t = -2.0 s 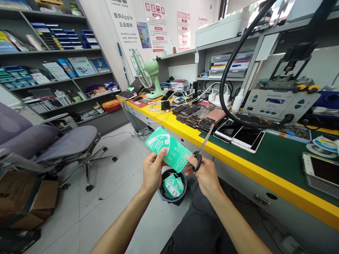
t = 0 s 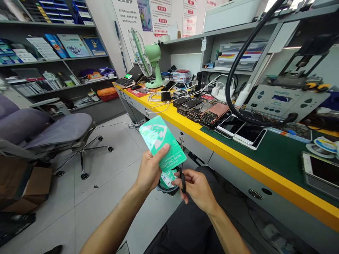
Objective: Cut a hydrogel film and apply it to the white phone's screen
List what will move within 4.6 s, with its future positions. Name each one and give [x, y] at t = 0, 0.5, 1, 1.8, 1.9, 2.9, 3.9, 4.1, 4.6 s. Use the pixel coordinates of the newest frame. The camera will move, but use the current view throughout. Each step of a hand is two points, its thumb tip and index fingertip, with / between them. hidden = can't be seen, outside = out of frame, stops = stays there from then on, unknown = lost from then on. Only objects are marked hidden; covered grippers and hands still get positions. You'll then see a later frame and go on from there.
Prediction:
green hydrogel film sheet: [163, 143] [161, 143] [161, 144] [166, 143] [167, 142] [157, 148] stops
black-handled scissors: [182, 170] [193, 167] [197, 163] [195, 170] [195, 172] [186, 174] [188, 175] stops
left hand: [171, 144]/[173, 145] [170, 142]/[172, 147] [171, 142]/[173, 149] [176, 143]/[177, 150] [177, 144]/[178, 150] [168, 149]/[168, 162] [180, 152]/[178, 160] [179, 151]/[179, 161] [180, 153]/[179, 163]
right hand: [174, 180]/[175, 178] [184, 174]/[186, 181] [183, 168]/[184, 178] [185, 181]/[181, 182] [184, 182]/[181, 183] [179, 186]/[171, 188] [180, 187]/[176, 191] [180, 187]/[176, 189] [184, 186]/[179, 190]

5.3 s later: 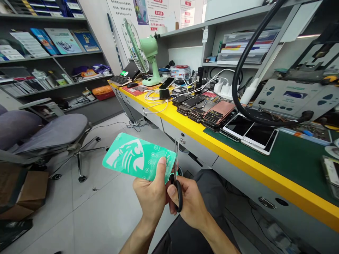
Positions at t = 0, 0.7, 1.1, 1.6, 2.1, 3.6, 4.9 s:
green hydrogel film sheet: [140, 158] [138, 155] [138, 154] [137, 154] [137, 151] [140, 148] [132, 146]
black-handled scissors: [175, 177] [174, 174] [174, 175] [173, 175] [174, 177] [174, 181] [167, 179]
left hand: [165, 159]/[168, 172] [163, 156]/[168, 168] [162, 156]/[163, 177] [161, 155]/[163, 162] [161, 155]/[162, 161] [160, 156]/[162, 162] [149, 158]/[150, 164]
right hand: [166, 189]/[170, 198] [163, 185]/[167, 196] [164, 185]/[168, 197] [164, 184]/[168, 199] [165, 185]/[170, 198] [166, 192]/[173, 205] [163, 176]/[166, 194]

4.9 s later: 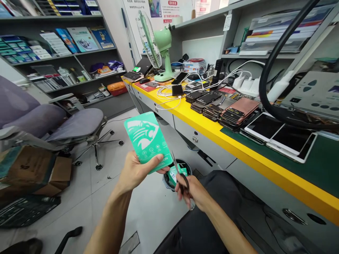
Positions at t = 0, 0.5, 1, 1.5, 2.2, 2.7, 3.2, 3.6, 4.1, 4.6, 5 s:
green hydrogel film sheet: [148, 143] [150, 146] [149, 148] [149, 149] [150, 149] [150, 148] [151, 146] [153, 142] [157, 141] [153, 143] [153, 145]
black-handled scissors: [180, 178] [181, 177] [183, 189] [185, 190] [185, 191] [182, 189] [184, 182] [186, 177] [186, 185] [184, 191] [184, 190]
left hand: [164, 156]/[165, 162] [162, 156]/[164, 158] [165, 159]/[164, 160] [167, 159]/[168, 164] [169, 159]/[170, 166] [168, 158]/[167, 162] [168, 155]/[167, 160] [167, 154]/[168, 158] [169, 155]/[168, 155] stops
right hand: [176, 175]/[178, 193] [177, 181]/[174, 195] [177, 204]/[178, 209] [178, 211]/[178, 213] [177, 208]/[178, 213] [177, 201]/[181, 215] [178, 195]/[178, 207] [180, 178]/[180, 194] [181, 199]/[184, 208] [173, 210]/[186, 208] [174, 213]/[188, 210]

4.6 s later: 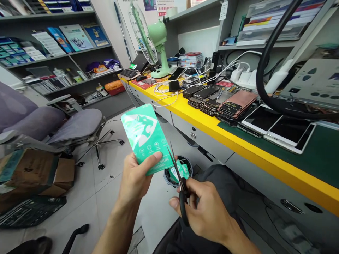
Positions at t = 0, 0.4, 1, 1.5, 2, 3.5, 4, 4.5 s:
green hydrogel film sheet: [147, 140] [147, 141] [144, 143] [146, 142] [147, 141] [147, 142] [152, 140] [155, 138]
black-handled scissors: [181, 186] [181, 185] [179, 186] [185, 191] [181, 187] [186, 188] [191, 188] [193, 183]
right hand: [169, 204]/[183, 203] [171, 207]/[184, 204] [170, 204]/[187, 207] [173, 208]/[182, 212] [171, 209]/[183, 205] [174, 206]/[187, 213] [183, 206]/[186, 212] [183, 193]/[185, 204]

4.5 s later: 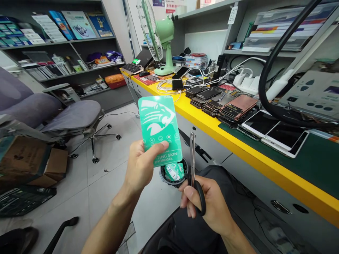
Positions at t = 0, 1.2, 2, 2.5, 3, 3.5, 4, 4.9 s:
green hydrogel film sheet: [160, 131] [159, 140] [152, 168] [155, 164] [153, 166] [150, 168] [149, 170] [148, 173]
black-handled scissors: [193, 178] [209, 159] [213, 145] [204, 174] [200, 177] [200, 180] stops
left hand: [169, 142]/[168, 144] [168, 153]/[173, 157] unknown
right hand: [184, 186]/[183, 198] [186, 165]/[189, 173] [192, 167]/[199, 168] [193, 195]/[190, 192] [196, 197]/[190, 203] [194, 206]/[192, 205] [195, 199]/[190, 204] [193, 205]/[191, 206]

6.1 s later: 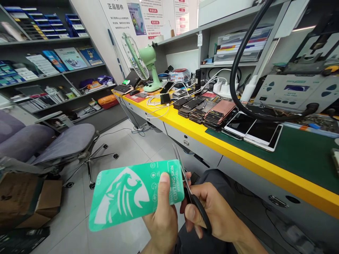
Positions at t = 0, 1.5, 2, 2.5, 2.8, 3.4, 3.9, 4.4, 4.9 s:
green hydrogel film sheet: [137, 193] [125, 193] [122, 191] [124, 177] [132, 163] [120, 156] [123, 151] [146, 153] [159, 151]
black-handled scissors: [189, 191] [179, 194] [179, 193] [181, 193] [185, 191] [175, 185] [174, 175] [177, 162] [176, 165]
left hand: [167, 172]/[174, 173] [158, 174]/[161, 175] [155, 172]/[159, 173] [153, 168]/[159, 170] [152, 166]/[155, 166] [137, 171]/[137, 158] [136, 165]/[136, 157] [157, 165]/[158, 161] [170, 157]/[162, 165]
right hand: [184, 216]/[188, 221] [170, 214]/[179, 222] [169, 217]/[179, 222] [174, 217]/[180, 222] [183, 209]/[184, 222] [164, 198]/[173, 203] [175, 180]/[181, 184] [177, 166]/[181, 167] [179, 169]/[179, 167]

